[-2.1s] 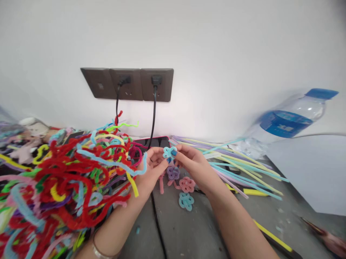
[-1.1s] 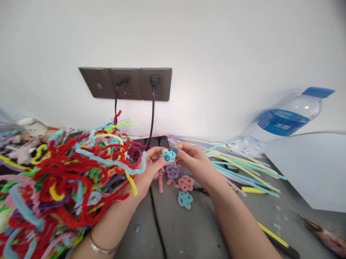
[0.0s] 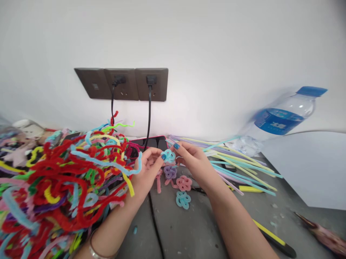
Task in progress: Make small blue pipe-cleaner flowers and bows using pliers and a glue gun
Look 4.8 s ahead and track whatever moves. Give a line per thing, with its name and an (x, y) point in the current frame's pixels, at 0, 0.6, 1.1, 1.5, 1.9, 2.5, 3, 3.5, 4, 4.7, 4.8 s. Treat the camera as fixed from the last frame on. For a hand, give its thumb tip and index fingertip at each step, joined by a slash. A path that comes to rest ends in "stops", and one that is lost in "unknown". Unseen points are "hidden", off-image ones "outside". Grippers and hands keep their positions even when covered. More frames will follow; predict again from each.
light blue pipe-cleaner flower: (169, 155) (174, 162) (183, 200) stops
light blue pipe cleaner: hidden hidden hidden hidden hidden (176, 146) (193, 121) (214, 151) (200, 132) (200, 134) (201, 129)
left hand: (167, 156)/(164, 155) (173, 161)/(169, 160) (181, 192)/(182, 195) (166, 161)/(168, 167) (155, 156)/(163, 153) (157, 159)/(164, 157) (158, 159)/(165, 155) (160, 165)/(170, 156) (165, 161)/(172, 159) (174, 167)/(179, 172) (170, 165)/(180, 171)
right hand: (172, 146)/(171, 155) (181, 138)/(180, 149) (194, 132)/(188, 142) (197, 131)/(190, 142) (187, 144)/(178, 144) (181, 151)/(179, 151) (197, 122)/(192, 129) (286, 101)/(252, 109) (183, 136)/(173, 146) (188, 134)/(177, 149) (187, 135)/(179, 151)

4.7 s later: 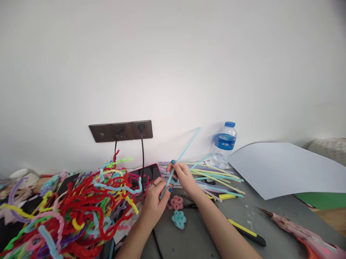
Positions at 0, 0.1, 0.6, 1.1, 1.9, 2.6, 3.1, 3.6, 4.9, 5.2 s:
light blue pipe cleaner: (180, 158) (180, 155) (180, 155) (179, 155) (177, 158) (178, 164) (183, 160) (178, 177) (177, 184) (177, 184)
left hand: (168, 187)/(172, 191) (164, 186)/(173, 190) (169, 189)/(171, 194) (162, 182)/(164, 183) (157, 178)/(158, 178) (163, 181)/(161, 183) (159, 181)/(159, 174) (160, 178)/(162, 189) (173, 188)/(183, 196) (176, 190)/(180, 197)
right hand: (172, 160)/(168, 172) (171, 160)/(169, 173) (170, 161)/(167, 174) (164, 167)/(166, 169) (162, 168)/(165, 171) (179, 160)/(173, 155) (178, 165)/(181, 167) (173, 159)/(184, 171) (180, 160)/(186, 167) (178, 161)/(185, 169)

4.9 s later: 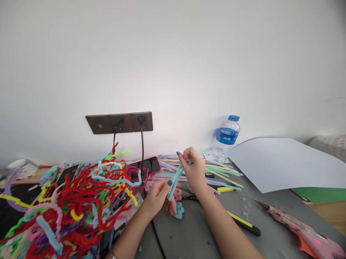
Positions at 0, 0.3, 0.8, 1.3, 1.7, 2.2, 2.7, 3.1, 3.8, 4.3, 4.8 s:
light blue pipe cleaner: (177, 177) (176, 178) (178, 170) (172, 164) (179, 169) (182, 169) (186, 170) (188, 170) (188, 172) (172, 163) (163, 157)
short light blue pipe-cleaner piece: hidden hidden hidden hidden hidden hidden hidden hidden hidden (179, 176) (167, 158)
yellow and black pliers: (232, 217) (232, 217) (232, 217) (232, 217) (213, 210) (280, 257) outside outside (237, 254) (236, 221) (192, 177)
left hand: (173, 181)/(182, 188) (176, 183)/(179, 189) (174, 180)/(172, 187) (165, 176)/(169, 177) (165, 179)/(170, 177) (166, 179)/(171, 176) (169, 184)/(175, 177) (170, 186)/(176, 176) (166, 185)/(176, 177) (162, 178)/(167, 173) (161, 174)/(165, 172)
right hand: (180, 153)/(187, 161) (179, 154)/(185, 162) (186, 150)/(188, 159) (194, 166)/(193, 168) (238, 221)/(223, 215) outside outside/(243, 250) outside/(210, 235) (229, 240)/(215, 224) (218, 200)/(212, 199) (188, 179)/(191, 167)

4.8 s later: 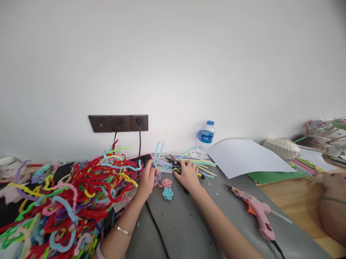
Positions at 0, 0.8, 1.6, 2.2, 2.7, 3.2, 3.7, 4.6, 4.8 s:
light blue pipe cleaner: (157, 153) (154, 152) (150, 153) (164, 163) (162, 159) (157, 163) (159, 157) (160, 158) (161, 159)
short light blue pipe-cleaner piece: (161, 153) (159, 151) (162, 169) stops
yellow and black pliers: (180, 168) (180, 160) stops
left hand: (155, 166)/(158, 165) (154, 164)/(156, 163) (153, 164)/(153, 161) (163, 167)/(164, 171) (160, 164)/(159, 169) (151, 160)/(149, 164) (157, 164)/(156, 168) stops
right hand: (177, 171)/(179, 161) (201, 141)/(203, 151) (168, 153)/(165, 154) (163, 154)/(162, 162) (163, 153)/(162, 159) (158, 157)/(159, 166) (159, 157)/(158, 160) (158, 160)/(160, 164) (160, 157)/(160, 161)

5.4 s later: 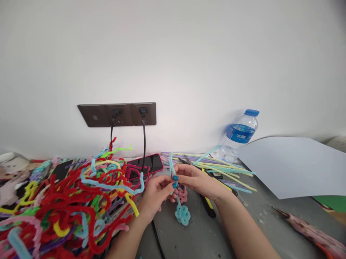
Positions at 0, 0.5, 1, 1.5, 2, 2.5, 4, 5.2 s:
light blue pipe cleaner: (173, 173) (174, 182) (174, 184) (175, 182) (172, 173) (167, 176) (171, 170) (172, 179)
left hand: (179, 182)/(177, 186) (187, 200)/(180, 195) (181, 190)/(185, 196) (178, 185)/(181, 190) (174, 179)/(171, 186) (161, 172)/(159, 174) (168, 177)/(164, 178) (175, 181)/(174, 183)
right hand: (174, 178)/(176, 178) (171, 181)/(175, 186) (172, 181)/(176, 185) (175, 176)/(176, 179) (170, 168)/(174, 173) (166, 177)/(167, 181) (174, 170)/(175, 171) (171, 177)/(173, 179)

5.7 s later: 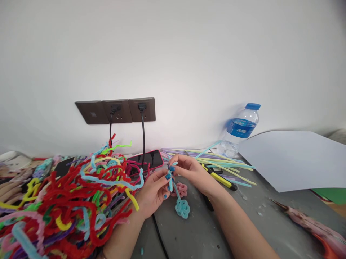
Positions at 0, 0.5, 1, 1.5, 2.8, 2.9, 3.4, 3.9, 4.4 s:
light blue pipe cleaner: (171, 173) (169, 174) (155, 162) (166, 173) (161, 170) (162, 170) (165, 175) (165, 174) (170, 170)
left hand: (172, 175)/(172, 175) (171, 175)/(172, 173) (154, 164)/(152, 162) (167, 170)/(166, 169) (160, 166)/(158, 165) (160, 166)/(157, 165) (163, 170)/(158, 168) (162, 168)/(160, 168) (166, 173)/(167, 174)
right hand: (169, 167)/(172, 168) (169, 167)/(171, 168) (166, 165)/(169, 170) (170, 164)/(169, 163) (163, 171)/(165, 173) (163, 170)/(165, 172) (164, 176)/(167, 184) (166, 174)/(167, 176) (171, 168)/(172, 168)

